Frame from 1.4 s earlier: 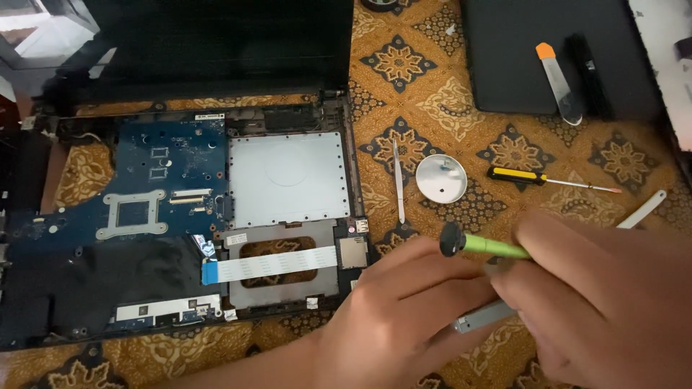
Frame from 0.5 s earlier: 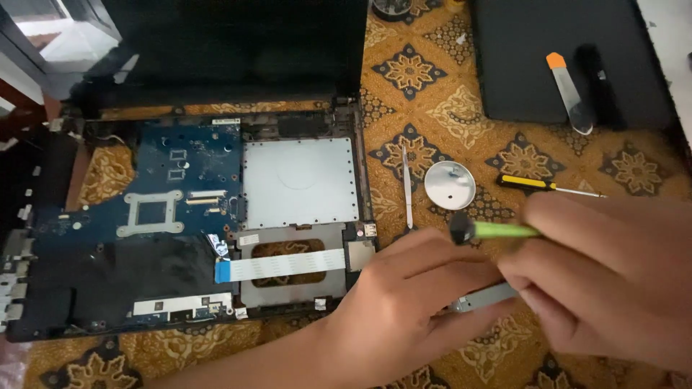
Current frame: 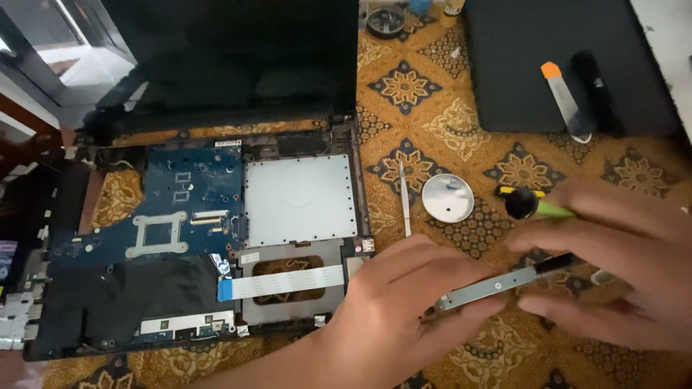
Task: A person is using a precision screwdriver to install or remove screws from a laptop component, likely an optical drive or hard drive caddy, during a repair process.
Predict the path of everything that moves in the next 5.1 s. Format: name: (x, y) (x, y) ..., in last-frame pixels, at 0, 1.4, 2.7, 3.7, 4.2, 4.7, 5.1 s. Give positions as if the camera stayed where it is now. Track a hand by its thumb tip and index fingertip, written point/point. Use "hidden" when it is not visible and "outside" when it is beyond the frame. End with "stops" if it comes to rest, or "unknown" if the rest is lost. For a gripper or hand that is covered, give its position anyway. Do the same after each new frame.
green precision screwdriver: (562, 213) (516, 224) (485, 245) (494, 244) (495, 245) (512, 241) (505, 234)
silver laptop optical drive: (503, 283) (574, 341) (532, 343) (531, 343) (529, 345) (539, 344) (536, 338)
left hand: (497, 305)/(499, 271) (505, 297)/(516, 290) (462, 330)/(464, 325) (466, 323)/(475, 326) (469, 331)/(474, 326) (483, 326)/(490, 316) (475, 309)/(482, 301)
right hand: (528, 296)/(505, 240) (512, 257)/(511, 285) (488, 296)/(480, 301) (499, 298)/(492, 300) (502, 302)/(490, 300) (511, 299)/(506, 297) (501, 288)/(489, 284)

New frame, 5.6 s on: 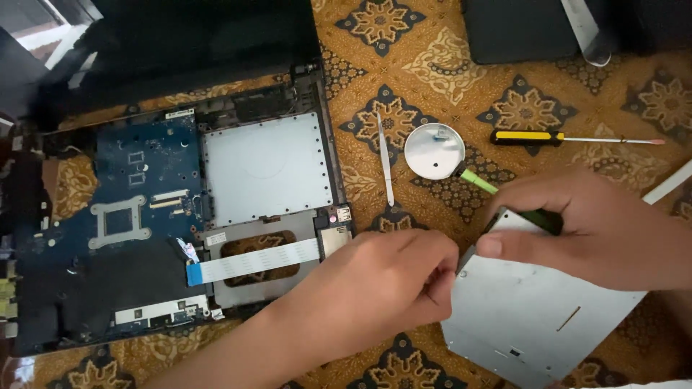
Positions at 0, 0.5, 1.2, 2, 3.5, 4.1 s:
green precision screwdriver: (491, 189) (500, 183) (502, 177) (484, 188) (475, 202) (489, 195)
silver laptop optical drive: (537, 305) (536, 303) (529, 298) (515, 302) (520, 311) (530, 307)
left hand: (439, 281)/(438, 279) (445, 280)/(439, 284) (440, 273)/(439, 271) (437, 270)/(443, 287) (450, 284)/(454, 295) (453, 310)/(447, 303)
right hand: (481, 247)/(479, 247) (485, 245)/(513, 250) (485, 236)/(519, 243) (481, 250)/(471, 251) (485, 267)/(478, 266) (492, 264)/(482, 257)

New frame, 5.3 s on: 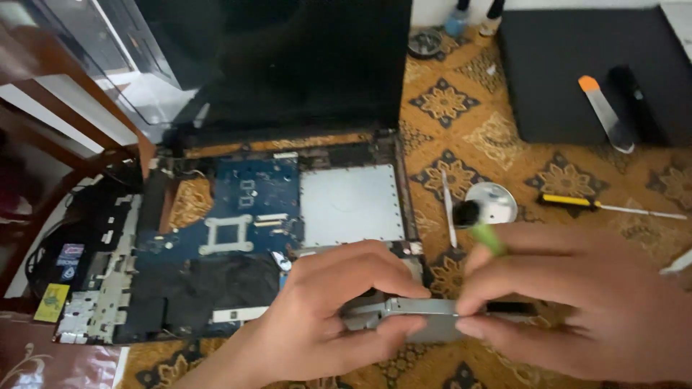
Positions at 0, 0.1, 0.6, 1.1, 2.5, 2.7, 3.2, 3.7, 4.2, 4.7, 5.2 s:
green precision screwdriver: (495, 244) (459, 238) (428, 243) (429, 261) (403, 220) (402, 222) (402, 225) (421, 207) (485, 171) (477, 189) (484, 186)
silver laptop optical drive: (441, 320) (423, 309) (403, 307) (412, 325) (432, 313) (431, 314) (432, 314) (430, 310) (429, 307) (426, 303) (422, 304)
left hand: (418, 320)/(427, 290) (403, 307)/(409, 282) (377, 305)/(387, 281) (390, 342)/(387, 311) (403, 322)/(388, 289) (404, 323)/(391, 289) (405, 321)/(388, 289) (399, 319)/(390, 288) (399, 313)/(396, 274) (398, 305)/(387, 274) (397, 305)/(387, 273)
right hand: (466, 319)/(455, 310) (446, 306)/(440, 305) (430, 300)/(434, 306) (438, 326)/(442, 330) (464, 271)/(476, 282) (462, 264)/(475, 274) (473, 277)/(472, 281) (446, 267)/(441, 276) (457, 215)/(458, 138) (443, 219)/(502, 115) (442, 215)/(420, 230)

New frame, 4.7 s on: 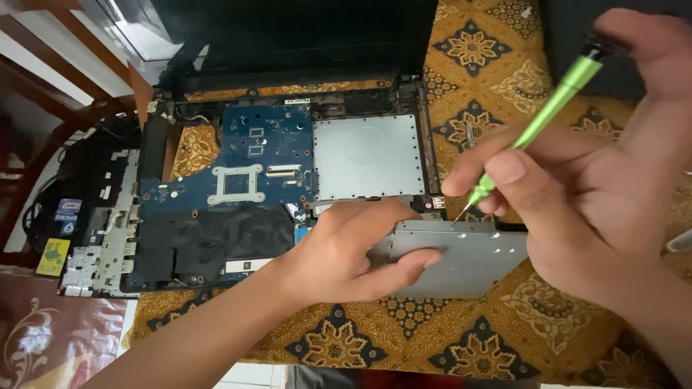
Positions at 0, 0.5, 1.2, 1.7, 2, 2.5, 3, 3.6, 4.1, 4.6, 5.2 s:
green precision screwdriver: (541, 121) (544, 121) (546, 123) (546, 122) (540, 125) (535, 136) (540, 127) stops
right hand: (494, 158)/(583, 25) (493, 154)/(459, 178) (501, 159)/(462, 182) (497, 154)/(461, 181) (493, 160)/(459, 182) (495, 167)/(502, 133) (500, 162)/(484, 164) (501, 159)/(489, 165) (497, 161)/(487, 163) (496, 163)/(491, 144) (496, 161)/(484, 164)

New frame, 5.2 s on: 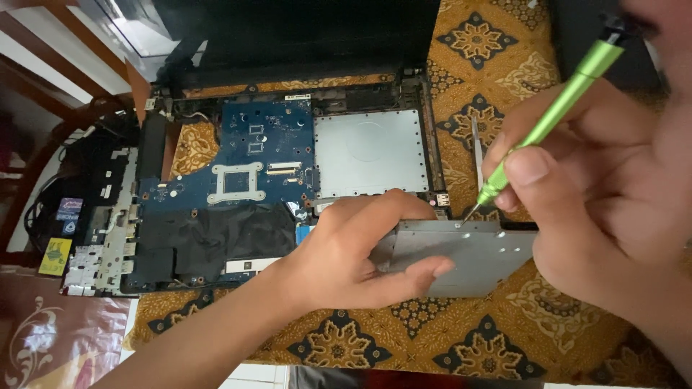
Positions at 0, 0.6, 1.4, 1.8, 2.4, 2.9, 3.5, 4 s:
green precision screwdriver: (551, 117) (569, 119) (586, 193) (557, 223) (579, 143) (478, 95) (470, 88) (476, 85)
silver laptop optical drive: (461, 257) (467, 260) (489, 277) (478, 278) (535, 244) (472, 199) (454, 178) (463, 172)
left hand: (442, 266)/(433, 221) (449, 234)/(457, 224) (391, 221)/(421, 257) (432, 228)/(420, 249) (444, 203)/(446, 200) (375, 164)/(373, 169) (364, 134)/(363, 151) (355, 142)/(378, 136)
right hand: (507, 156)/(493, 160) (528, 159)/(664, 7) (588, 188)/(552, 195) (528, 278)/(509, 226) (515, 174)/(492, 163) (428, 131)/(434, 159) (423, 123)/(425, 138) (436, 122)/(426, 125)

